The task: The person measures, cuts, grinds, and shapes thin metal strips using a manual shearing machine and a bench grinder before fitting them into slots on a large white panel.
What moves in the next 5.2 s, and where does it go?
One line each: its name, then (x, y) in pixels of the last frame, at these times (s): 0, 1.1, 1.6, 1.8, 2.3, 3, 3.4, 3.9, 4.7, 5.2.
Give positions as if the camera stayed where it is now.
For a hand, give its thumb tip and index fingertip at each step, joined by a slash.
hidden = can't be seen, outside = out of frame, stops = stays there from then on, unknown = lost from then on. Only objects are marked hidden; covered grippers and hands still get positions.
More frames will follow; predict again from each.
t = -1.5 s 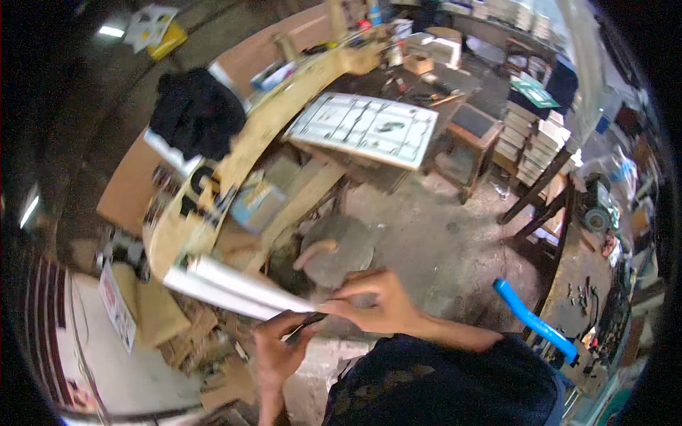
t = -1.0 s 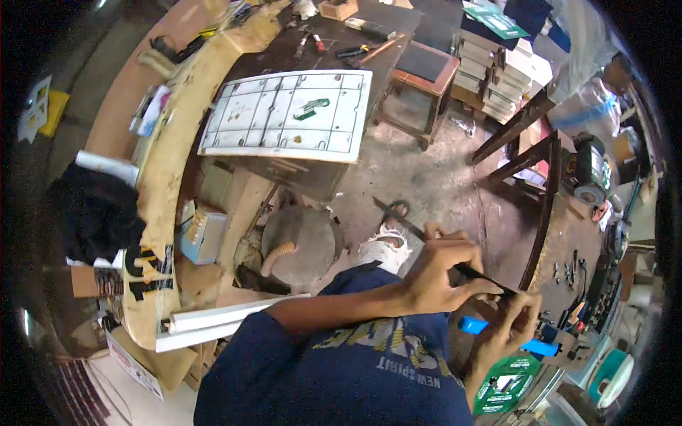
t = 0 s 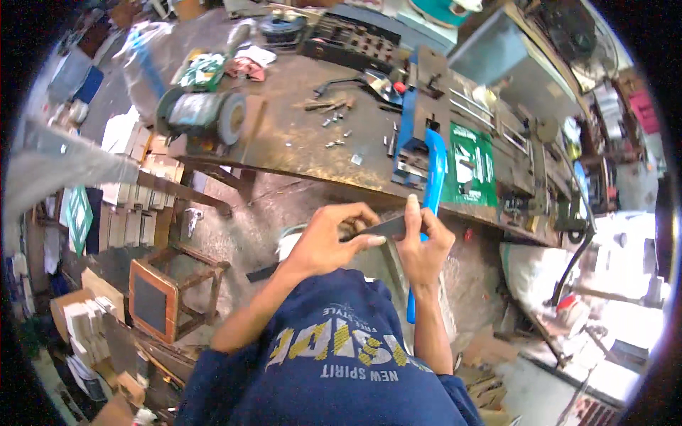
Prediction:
long dark metal strip: (343, 242) (392, 65) (396, 70) (395, 71) (395, 70) (393, 72) (394, 73) (392, 73) (394, 82) (396, 82)
blue bender lever: (428, 213) (426, 203) (419, 210) (414, 207) (408, 216) (412, 209) (418, 202) stops
left hand: (380, 242)/(374, 230) (414, 79)/(420, 76) (412, 80)/(420, 77) (412, 81)/(419, 79) (412, 80)/(419, 78) (411, 81)/(419, 79) (413, 81)/(419, 79) (413, 82)/(419, 79) stops
right hand: (409, 206)/(406, 222) (435, 200)/(431, 229) (424, 212)/(423, 234) (419, 217)/(420, 239) (411, 230)/(413, 251) (415, 225)/(415, 244) (421, 216)/(421, 234) (420, 217)/(419, 236) (414, 222)/(415, 240) (415, 222)/(412, 241)

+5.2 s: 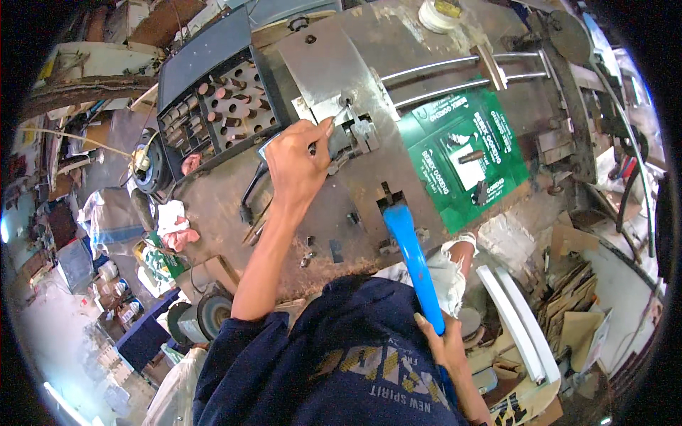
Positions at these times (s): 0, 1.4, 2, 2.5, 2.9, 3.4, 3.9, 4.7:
long dark metal strip: (296, 165) (447, 417) (366, 402) (364, 387) (357, 383) (356, 387) (355, 385) (354, 417)
blue bender lever: (419, 272) (444, 305) stops
large white slotted panel: hidden outside (382, 418) (391, 409) (387, 395) stops
wooden-handled hammer: hidden hidden (311, 408) (311, 408) (319, 404) (342, 398) (348, 397) (315, 408)
left hand: (326, 132)/(326, 121) (435, 404)/(441, 403) (369, 404)/(366, 399) (368, 390)/(368, 385) (359, 387)/(358, 382) (358, 392)/(357, 385) (358, 391)/(356, 385) (358, 418)/(351, 416)
right hand: (418, 321)/(427, 318) outside (343, 393)/(348, 414) (353, 403)/(345, 418) (321, 406)/(321, 406) (339, 401)/(340, 398) (344, 398)/(344, 396) (318, 406)/(317, 410)

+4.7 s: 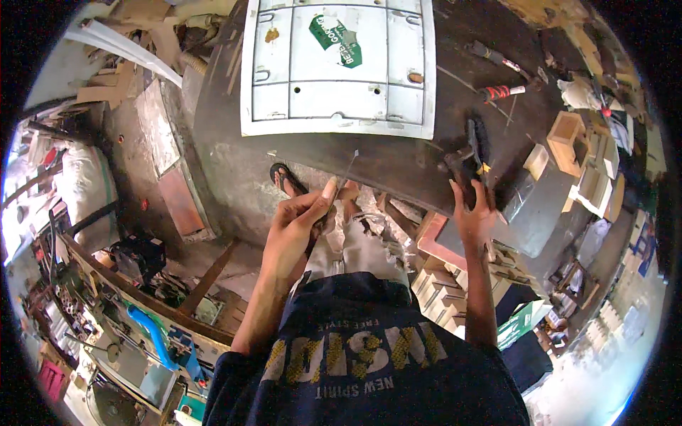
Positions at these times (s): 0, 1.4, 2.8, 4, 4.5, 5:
long dark metal strip: (325, 213) (203, 121) (223, 123) (223, 124) (195, 114) (93, 248)
small flat metal marking blade: hidden (432, 164) (281, 136) (275, 121) (347, 104) (347, 104)
left hand: (328, 191)/(345, 201) (233, 116)/(248, 103) (243, 130)/(265, 113) (242, 135)/(265, 115) (231, 113)/(242, 95) (58, 252)/(54, 212)
right hand: (458, 185)/(474, 178) (424, 167)/(441, 167) (287, 152)/(300, 145) (279, 134)/(278, 131) (369, 113)/(396, 108) (122, 251)/(122, 232)

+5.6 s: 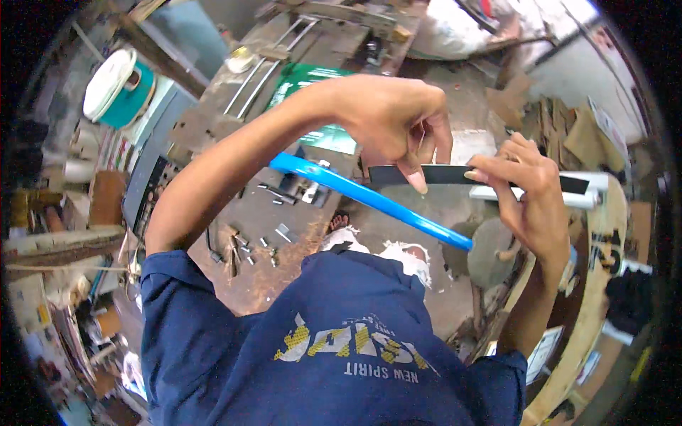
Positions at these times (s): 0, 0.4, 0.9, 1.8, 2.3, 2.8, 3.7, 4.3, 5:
long dark metal strip: (474, 176) (260, 52) (231, 90) (235, 100) (235, 99) (238, 98) (250, 107) (172, 76) (425, 106)
blue bender lever: (371, 199) (362, 197) (350, 195) (364, 201) (364, 204) (364, 204) (361, 200) (334, 188) (390, 201)
left hand: (409, 190)/(428, 171) (245, 87)/(245, 70) (216, 120)/(220, 114) (220, 119)/(224, 114) (220, 117)/(221, 114) (221, 120)/(226, 115) (232, 127)/(238, 119) (191, 92)/(192, 86) (423, 132)/(416, 105)
right hand: (487, 175)/(478, 163) (390, 222)/(391, 193) (380, 208)/(402, 213) (399, 222)/(421, 218) (400, 224)/(419, 212) (400, 225)/(412, 214) (387, 213)/(402, 218) (376, 209)/(392, 214) (465, 205)/(492, 196)

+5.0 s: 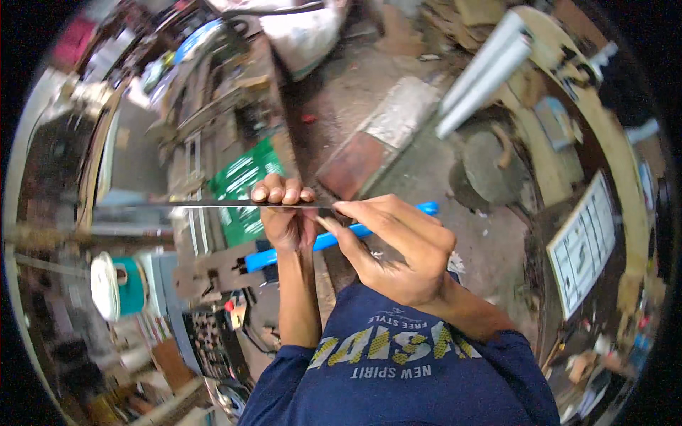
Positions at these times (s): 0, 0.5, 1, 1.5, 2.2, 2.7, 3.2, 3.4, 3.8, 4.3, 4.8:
long dark metal strip: (240, 203) (533, 251) (561, 266) (593, 277) (599, 288) (602, 291) (604, 288) (603, 287) (604, 286) (605, 288) (588, 199)
small flat metal marking blade: hidden (594, 294) (568, 281) (572, 280) (626, 295) (626, 290) (625, 286) (624, 287) (624, 284) (597, 260) hidden
left hand: (267, 208)/(249, 194) (543, 241)/(532, 233) (572, 248)/(567, 248) (599, 270)/(598, 265) (605, 280)/(604, 276) (606, 292)/(606, 287) (606, 291)/(608, 284) (605, 290)/(608, 284) (606, 289)/(608, 283) (607, 279)/(608, 270) (598, 180)/(596, 177)
right hand: (338, 228)/(344, 205) (550, 275)/(561, 258) (556, 280)/(557, 273) (563, 279)/(565, 277) (616, 298)/(625, 292) (611, 303)/(623, 293) (612, 302)/(623, 289) (613, 300)/(623, 289) (612, 297)/(622, 287) (584, 263)/(585, 255) (599, 190)/(612, 173)

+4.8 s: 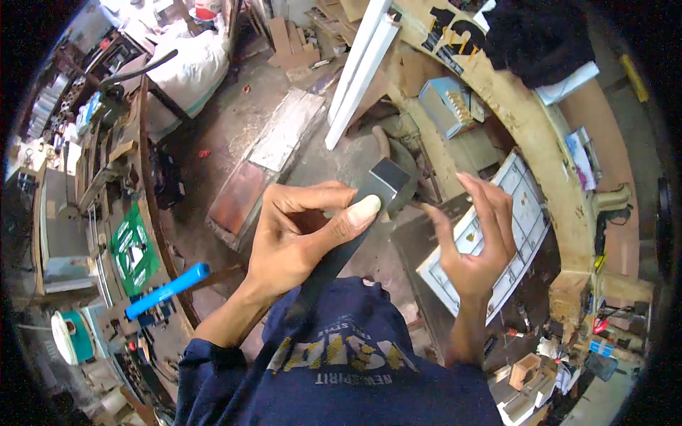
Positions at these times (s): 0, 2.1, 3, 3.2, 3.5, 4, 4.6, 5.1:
long dark metal strip: (336, 256) (102, 146) (103, 140) (102, 139) (102, 138) (104, 140) (103, 136) (100, 142)
long rusty shear lever: hidden (107, 75) (114, 78) (118, 76) (122, 74) (158, 78) (118, 84) (118, 84)
left hand: (370, 216)/(377, 206) (108, 125)/(108, 129) (109, 130)/(107, 124) (108, 129)/(107, 124) (108, 129)/(107, 122) (110, 132)/(110, 126) (109, 132)/(108, 126) (103, 139)/(102, 138)
right hand: (439, 209)/(462, 177) (132, 46)/(144, 32) (112, 48)/(120, 37) (115, 48)/(125, 37) (120, 47)/(131, 36) (185, 57)/(189, 57) (136, 86)/(136, 84) (126, 88)/(123, 86)

